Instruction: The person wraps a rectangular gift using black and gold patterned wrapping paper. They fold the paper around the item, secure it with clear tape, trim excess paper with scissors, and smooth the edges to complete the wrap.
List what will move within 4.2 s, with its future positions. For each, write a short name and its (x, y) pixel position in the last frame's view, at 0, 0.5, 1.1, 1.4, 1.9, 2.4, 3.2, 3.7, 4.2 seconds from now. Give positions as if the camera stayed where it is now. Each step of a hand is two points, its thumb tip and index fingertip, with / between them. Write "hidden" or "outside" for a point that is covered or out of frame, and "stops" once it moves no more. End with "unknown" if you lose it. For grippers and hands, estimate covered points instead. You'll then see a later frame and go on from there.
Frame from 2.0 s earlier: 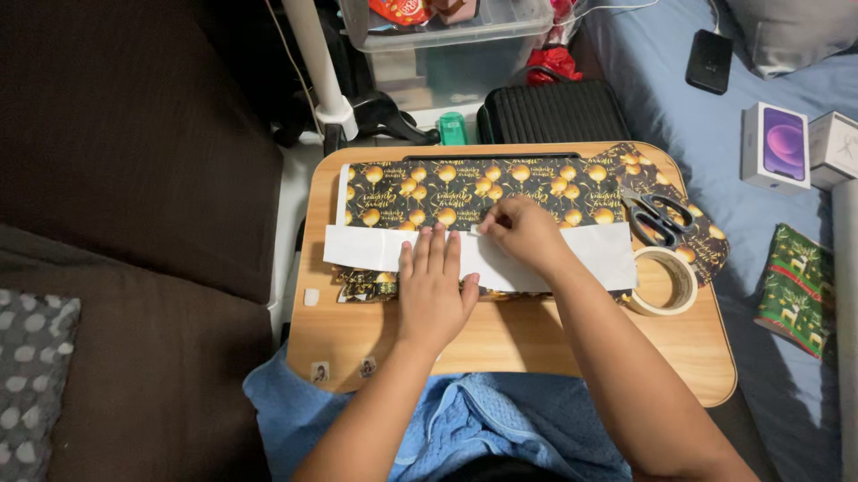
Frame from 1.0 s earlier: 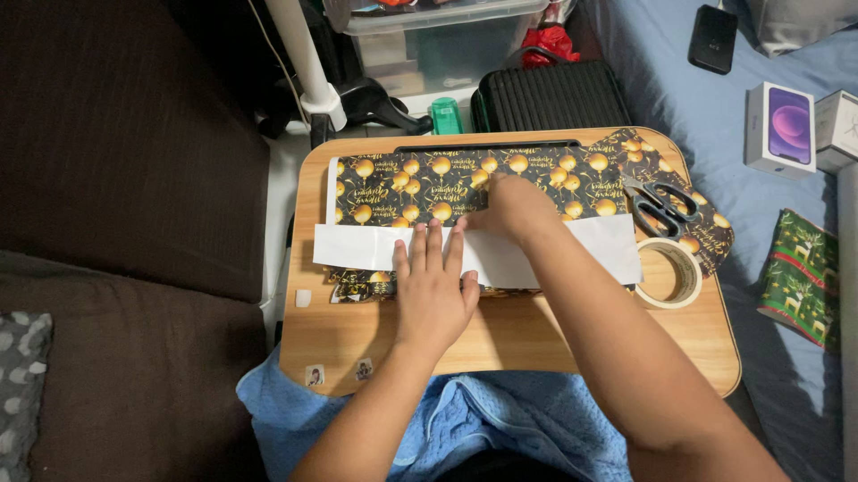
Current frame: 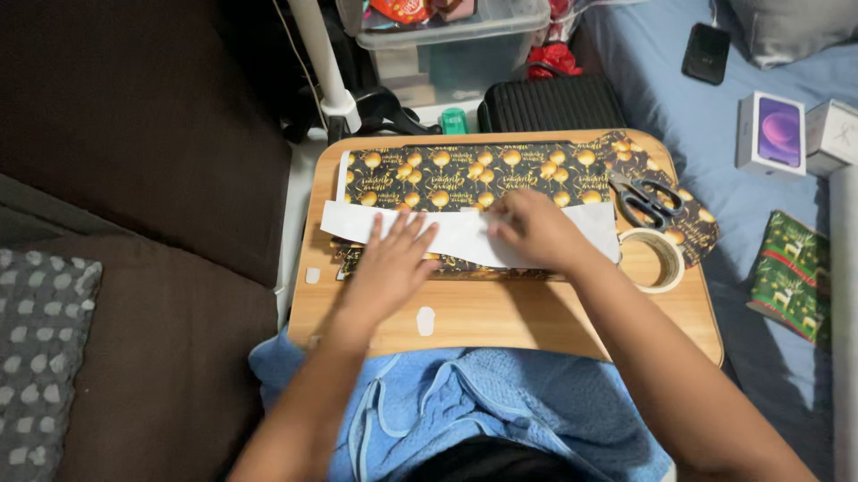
left hand: (440, 261)/(436, 219) (352, 255)/(362, 229) (441, 243)/(450, 232) (439, 232)/(445, 228) (353, 230)/(354, 219) (348, 206)/(346, 204) (445, 210)/(447, 178) (453, 210)/(460, 175) (459, 213)/(469, 183)
right hand: (492, 233)/(497, 215) (520, 287)/(514, 246) (477, 280)/(485, 241) (540, 246)/(528, 228) (604, 225)/(604, 223) (599, 206)/(611, 214) (598, 183)/(622, 170) (495, 232)/(482, 194) (492, 229)/(484, 197)

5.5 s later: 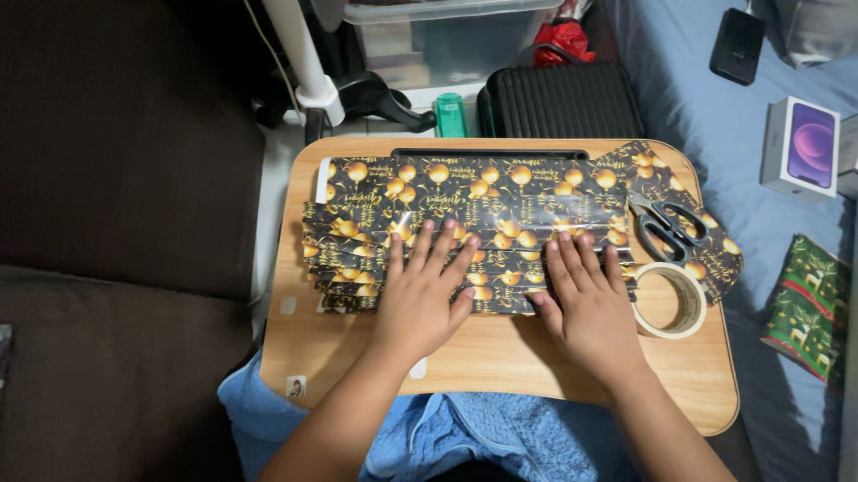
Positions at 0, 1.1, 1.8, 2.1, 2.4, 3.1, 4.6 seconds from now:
right hand: (536, 293)/(554, 241) (476, 288)/(485, 238) (541, 290)/(572, 234) (549, 289)/(592, 234) (543, 295)/(570, 245) (502, 299)/(532, 246) (479, 285)/(481, 241)

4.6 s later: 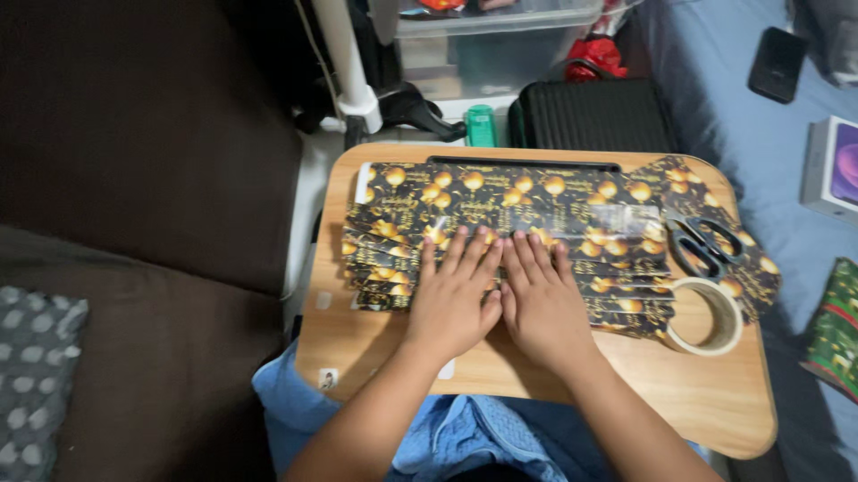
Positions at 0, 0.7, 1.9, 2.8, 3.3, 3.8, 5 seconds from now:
left hand: (496, 292)/(497, 240) (376, 233)/(365, 220) (370, 232)/(365, 226) (358, 236)/(357, 234) (352, 239)/(354, 238) (352, 236)/(355, 237) (382, 236)/(356, 206)
right hand: (505, 286)/(508, 243) (455, 293)/(450, 242) (410, 287)/(411, 230) (529, 308)/(552, 250) (558, 309)/(625, 249) (562, 304)/(625, 247) (499, 301)/(505, 246)

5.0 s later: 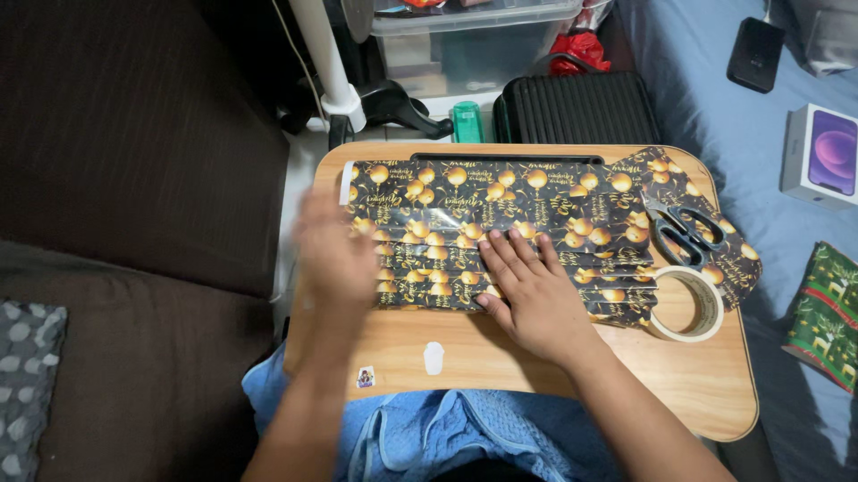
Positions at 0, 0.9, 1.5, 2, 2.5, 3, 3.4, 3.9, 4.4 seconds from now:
pleated black and gold wrapping paper: (492, 237) (489, 235) (493, 244) (491, 242) (487, 242) (488, 245) (487, 252) (476, 248) (476, 264)
left hand: (366, 233)/(338, 203) (447, 279)/(437, 235) (409, 280)/(400, 239) (399, 278)/(393, 233) (473, 274)/(475, 230) (388, 269)/(373, 231) (414, 313)/(347, 281) (474, 340)/(410, 297) (457, 295)/(393, 263)
right hand: (481, 296)/(486, 241) (536, 267)/(561, 224) (560, 268)/(572, 231) (571, 271)/(571, 230) (502, 266)/(501, 225) (580, 262)/(601, 221) (603, 281)/(647, 241) (544, 197)/(561, 167) (545, 248)/(579, 229)

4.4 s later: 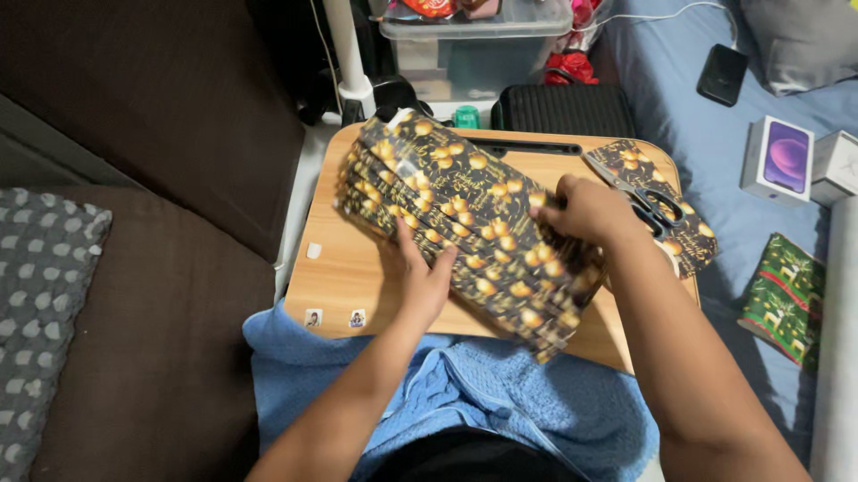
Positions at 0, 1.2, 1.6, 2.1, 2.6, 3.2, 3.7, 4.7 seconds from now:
pleated black and gold wrapping paper: (472, 228) (456, 217) (450, 214) (460, 204) (457, 203) (462, 206) (465, 205) (468, 202)
scissors with black and grey handles: (649, 205) (626, 198) (605, 198) (630, 191) (543, 345) (541, 399) (548, 401) (531, 363)
left hand: (453, 248)/(398, 218) (543, 295)/(527, 236) (603, 240)/(597, 207) (517, 239)/(521, 225) (493, 338)/(488, 312) (492, 328)/(494, 321) (491, 320)/(486, 320) (497, 317)/(499, 310)
right hand: (533, 211)/(565, 200) (643, 215)/(641, 210) (609, 225)/(627, 217) (627, 202)/(651, 198) (540, 365)/(531, 368) (541, 411)/(535, 426) (552, 414)/(548, 431) (531, 371)/(517, 379)

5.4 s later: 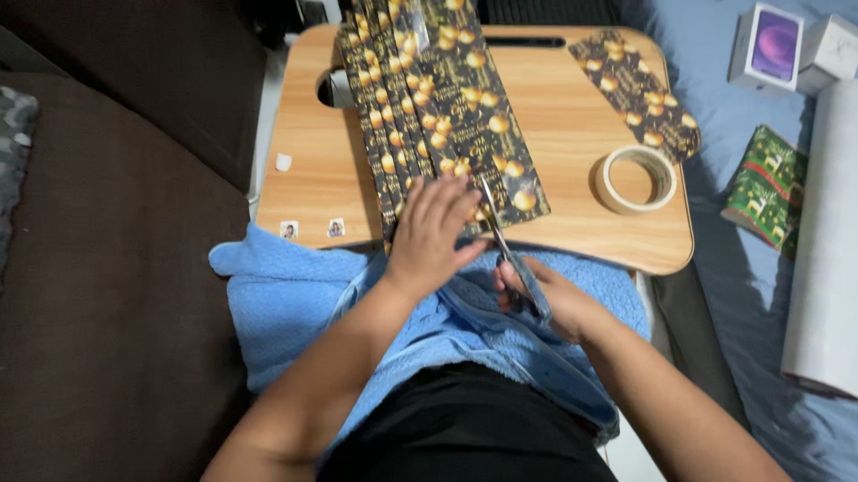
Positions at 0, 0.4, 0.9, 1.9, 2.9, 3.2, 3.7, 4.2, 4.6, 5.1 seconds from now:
pleated black and gold wrapping paper: (440, 114) (436, 110) (432, 78) (429, 71) stops
scissors with black and grey handles: (511, 260) (500, 253) (496, 220) (496, 214) (499, 208) stops
left hand: (481, 240)/(473, 195) (441, 206)/(452, 184) (442, 168)/(448, 151) (452, 166)/(455, 150) (460, 165)/(461, 143) (458, 164)/(463, 149) (456, 161)/(453, 158) (459, 163)/(464, 147) (462, 163)/(468, 155) (462, 164)/(467, 158)
right hand: (505, 264)/(497, 277) (497, 264)/(490, 278) (500, 222)/(484, 241) (492, 216)/(486, 238) (497, 210)/(491, 232) (497, 210)/(490, 234) (499, 209)/(490, 232) (500, 206)/(491, 229) (499, 206)/(491, 230) (494, 211)/(491, 235)

